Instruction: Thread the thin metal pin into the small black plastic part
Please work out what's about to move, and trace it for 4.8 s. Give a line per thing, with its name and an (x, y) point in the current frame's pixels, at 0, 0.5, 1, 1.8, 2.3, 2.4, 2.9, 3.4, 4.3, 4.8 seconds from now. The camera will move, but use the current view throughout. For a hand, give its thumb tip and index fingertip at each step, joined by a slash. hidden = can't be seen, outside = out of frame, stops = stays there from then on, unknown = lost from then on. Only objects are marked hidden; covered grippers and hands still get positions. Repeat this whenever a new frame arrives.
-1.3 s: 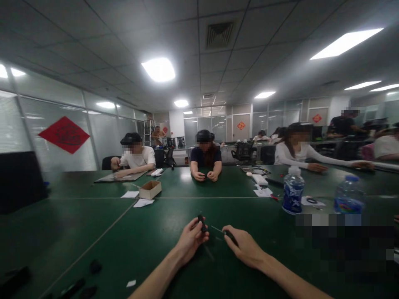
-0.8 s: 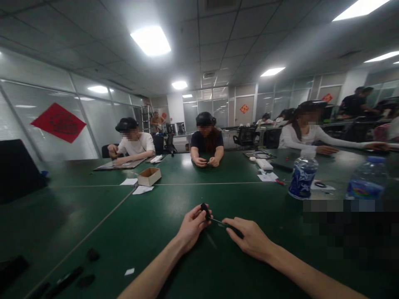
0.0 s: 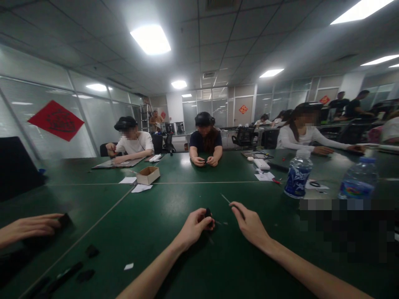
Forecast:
thin metal pin tool with black handle: (234, 207) (226, 222) (226, 224) (226, 223) (227, 224) (226, 224) (226, 224) (230, 224) (227, 223) (226, 224)
left hand: (211, 214)/(212, 215) (204, 209)/(206, 206) (208, 210)/(209, 207) (204, 208)/(207, 207) (205, 209)/(206, 208) (206, 209)/(206, 207) stops
right hand: (232, 210)/(225, 207) (224, 225)/(219, 223) (224, 228)/(219, 225) stops

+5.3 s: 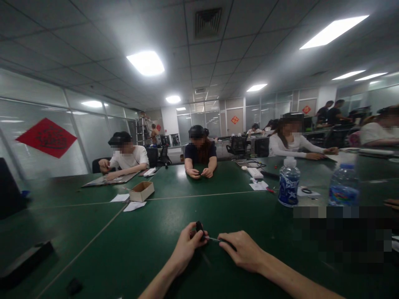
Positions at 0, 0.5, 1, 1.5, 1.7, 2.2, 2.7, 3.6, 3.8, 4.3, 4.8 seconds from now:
thin metal pin tool with black handle: (223, 241) (223, 242) (223, 241) (227, 231) (224, 237) (223, 241) (227, 227) (223, 236) (224, 236) (223, 238) (224, 242)
left hand: (203, 229)/(204, 226) (204, 232)/(203, 225) (203, 229)/(205, 228) (205, 228)/(205, 230) (204, 227)/(204, 227) (204, 230)/(205, 227) (207, 232)/(208, 233) (203, 230)/(203, 226) (202, 230)/(203, 228) (203, 225)/(203, 227) (205, 227)/(205, 231)
right hand: (221, 243)/(218, 245) (221, 244)/(218, 247) (221, 243)/(218, 246) (224, 234)/(219, 233) (223, 238)/(217, 237) (221, 243)/(216, 244) (225, 229)/(220, 230) (221, 238)/(217, 240) (221, 239)/(217, 240) (222, 240)/(217, 240) (222, 245)/(216, 244)

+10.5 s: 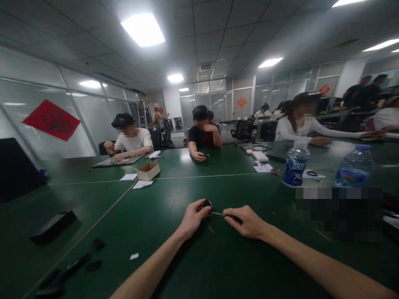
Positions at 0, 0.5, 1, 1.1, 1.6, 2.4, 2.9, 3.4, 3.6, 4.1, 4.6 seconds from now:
left hand: (212, 206)/(212, 204) (210, 204)/(210, 201) (209, 203)/(211, 201) (208, 202)/(210, 199) (210, 204)/(211, 198) (206, 200)/(207, 202) (211, 210)/(212, 204) (208, 204)/(208, 201) (205, 202)/(206, 197) (206, 203)/(208, 198) (209, 204)/(210, 200)

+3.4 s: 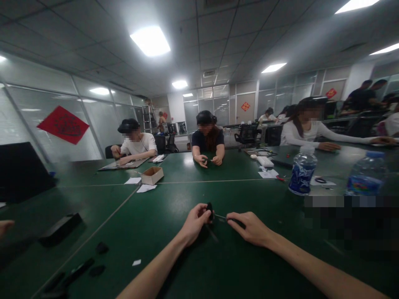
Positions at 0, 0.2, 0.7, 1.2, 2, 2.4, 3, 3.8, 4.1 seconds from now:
right hand: (230, 222)/(225, 223) (229, 223)/(226, 224) (229, 223)/(225, 223) (230, 223)/(225, 223) (232, 217)/(225, 215) (229, 223)/(224, 223) stops

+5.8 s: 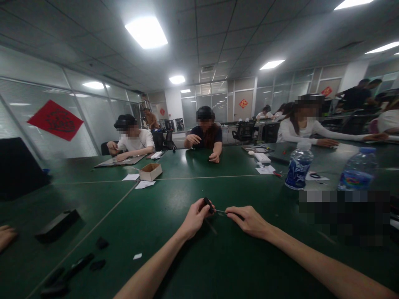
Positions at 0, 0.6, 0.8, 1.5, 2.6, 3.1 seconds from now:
thin metal pin tool with black handle: (230, 213) (230, 213) (230, 213) (232, 204) (228, 215) (229, 213)
right hand: (228, 215)/(224, 215) (229, 215)/(224, 215) (229, 214)/(224, 214) (231, 206)/(225, 205) (226, 214)/(223, 219) (226, 214)/(222, 217)

